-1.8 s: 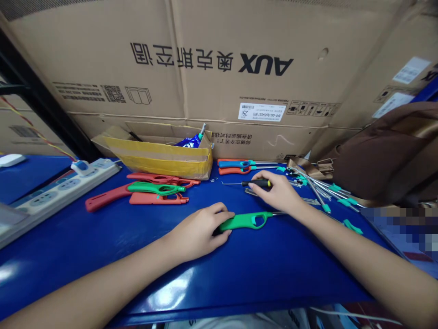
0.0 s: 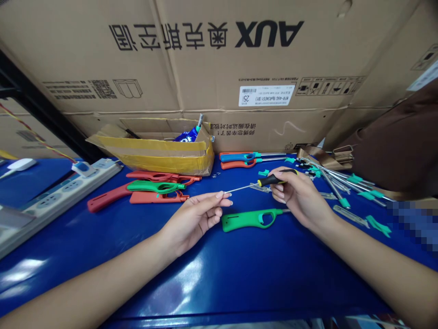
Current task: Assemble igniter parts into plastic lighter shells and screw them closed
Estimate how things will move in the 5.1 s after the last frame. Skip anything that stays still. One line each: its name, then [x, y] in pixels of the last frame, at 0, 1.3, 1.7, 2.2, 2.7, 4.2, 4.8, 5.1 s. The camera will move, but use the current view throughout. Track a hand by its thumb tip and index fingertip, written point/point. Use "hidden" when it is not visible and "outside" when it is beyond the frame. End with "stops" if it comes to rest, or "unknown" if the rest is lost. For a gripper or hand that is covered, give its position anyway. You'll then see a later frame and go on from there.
green utility lighter: [256, 218] [257, 218] [255, 219] [265, 222] stops
black and yellow screwdriver: [261, 182] [269, 183] [283, 169] [284, 189] [264, 206] [246, 206] [244, 207] [244, 211]
left hand: [224, 195]/[229, 194] [231, 202]/[238, 200] [230, 232]/[238, 213] [249, 246]/[251, 221] [249, 245]/[251, 222] [249, 245]/[251, 225] [249, 246]/[250, 224] [249, 248]/[255, 225]
right hand: [272, 173]/[275, 177] [280, 171]/[282, 175] [296, 152]/[298, 155] [282, 176]/[302, 150] [264, 204]/[281, 176] [246, 212]/[229, 174] [252, 206]/[235, 171] [249, 207]/[235, 170]

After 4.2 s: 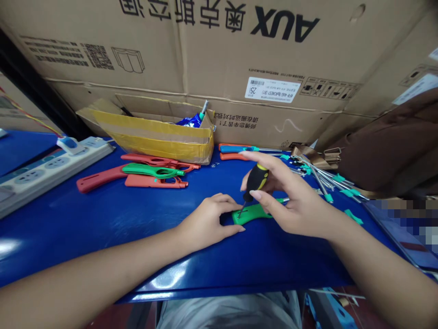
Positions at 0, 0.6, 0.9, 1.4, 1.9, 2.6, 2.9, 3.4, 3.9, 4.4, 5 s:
black and yellow screwdriver: [251, 191] [251, 191] [251, 195] [253, 201] [253, 197] [254, 197] [255, 200] [253, 197] [247, 198] [254, 202] [253, 201]
left hand: [245, 230]/[248, 212] [244, 231]/[247, 211] [245, 232]/[252, 212] [241, 231]/[256, 216] [241, 227]/[256, 211] [241, 228]/[256, 212] [242, 227]/[256, 214] [243, 228]/[255, 211] [242, 228]/[254, 212] [242, 228]/[255, 214] [243, 230]/[253, 220]
right hand: [250, 197]/[238, 159] [257, 191]/[245, 156] [254, 191]/[247, 155] [258, 200]/[250, 178] [265, 193]/[250, 162] [272, 189]/[250, 160] [268, 195]/[251, 169] [256, 191]/[250, 169] [261, 196]/[242, 173] [254, 202]/[250, 181] [255, 196]/[254, 181]

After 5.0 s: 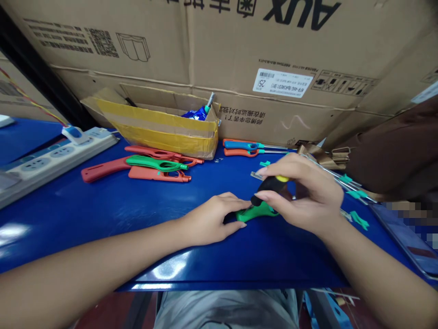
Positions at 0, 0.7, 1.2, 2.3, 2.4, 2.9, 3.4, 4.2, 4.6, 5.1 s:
left hand: [246, 226]/[256, 216] [245, 224]/[257, 215] [245, 224]/[258, 208] [245, 224]/[259, 210] [245, 223]/[259, 210] [245, 223]/[259, 208] [244, 222]/[254, 217] [245, 223]/[256, 213] [244, 223]/[255, 215] [245, 223]/[254, 211]
right hand: [261, 192]/[261, 176] [261, 194]/[258, 174] [269, 190]/[247, 173] [271, 193]/[258, 186] [265, 193]/[251, 172] [272, 191]/[253, 166] [261, 199]/[250, 168] [269, 196]/[249, 178] [267, 194]/[253, 174] [269, 184]/[249, 164]

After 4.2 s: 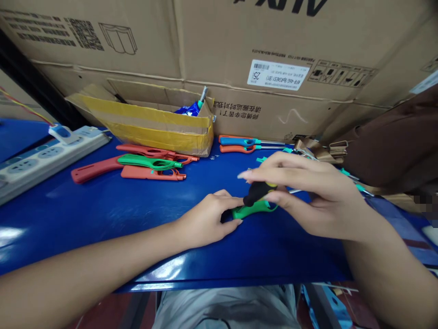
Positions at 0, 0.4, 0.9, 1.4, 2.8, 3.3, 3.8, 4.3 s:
green utility lighter: [259, 207] [259, 205] [259, 204] [260, 203] [250, 209] [246, 213] [246, 203] [243, 195]
black and yellow screwdriver: [251, 197] [253, 194] [250, 190] [252, 194] [257, 188] [255, 193] [280, 156] [267, 165]
left hand: [240, 221]/[252, 211] [240, 220]/[251, 212] [240, 220]/[250, 208] [241, 221]/[250, 210] [241, 220]/[249, 212] [242, 219]/[247, 216] [233, 213]/[238, 194] [231, 202]/[234, 192]
right hand: [262, 194]/[240, 176] [259, 192]/[245, 171] [262, 181]/[241, 160] [259, 184]/[243, 167] [252, 196]/[239, 170] [240, 207]/[234, 178] [299, 138]/[302, 139] [275, 170]/[271, 162]

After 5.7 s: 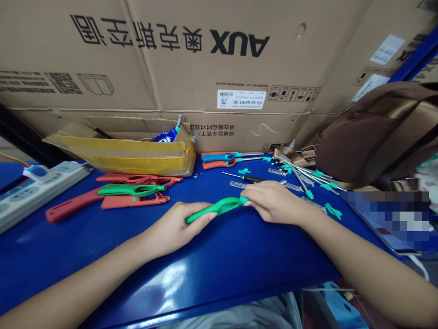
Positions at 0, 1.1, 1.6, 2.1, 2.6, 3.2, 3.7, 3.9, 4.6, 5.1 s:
green utility lighter: [224, 206] [227, 151] [223, 152] stops
orange lighter shell half: [133, 202] [133, 202] [133, 202] [161, 198] [247, 217] [253, 216] [252, 207] [249, 202] [249, 202] [241, 197]
orange lighter shell half: hidden hidden hidden hidden hidden hidden [256, 222] [256, 222] [248, 220] [235, 209]
left hand: [216, 216]/[214, 224] [222, 156]/[221, 147] [216, 172]/[217, 169] [157, 200]/[165, 203] [234, 232]/[244, 207] [229, 228]/[241, 207] [229, 223]/[234, 191] [227, 223]/[238, 206] [227, 232]/[239, 227] [219, 218]/[230, 215]
right hand: [247, 201]/[244, 203] [251, 180]/[246, 176] [249, 184]/[245, 180] [243, 193]/[236, 189] [239, 213]/[235, 204] [249, 225]/[250, 213] [244, 199]/[240, 204] [245, 196]/[241, 199] [251, 208]/[251, 208] [251, 182]/[247, 182]

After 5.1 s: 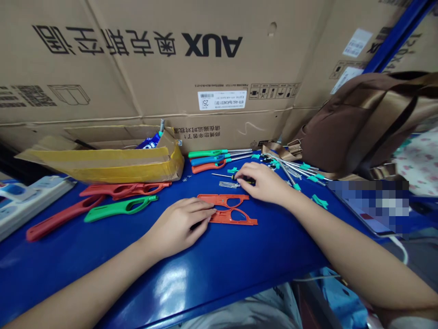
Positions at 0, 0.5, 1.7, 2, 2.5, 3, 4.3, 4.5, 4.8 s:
left hand: [207, 220]/[219, 215] [211, 224]/[222, 211] [209, 220]/[215, 212] [237, 208]/[244, 197] [274, 144]/[270, 141] unknown
right hand: [238, 181]/[235, 182] [285, 173]/[285, 168] [282, 145]/[283, 145] [284, 144]/[285, 146] [288, 142]/[289, 146] [284, 151]/[286, 149] [287, 148]/[286, 152] [281, 153]/[283, 157] [275, 151]/[277, 157]

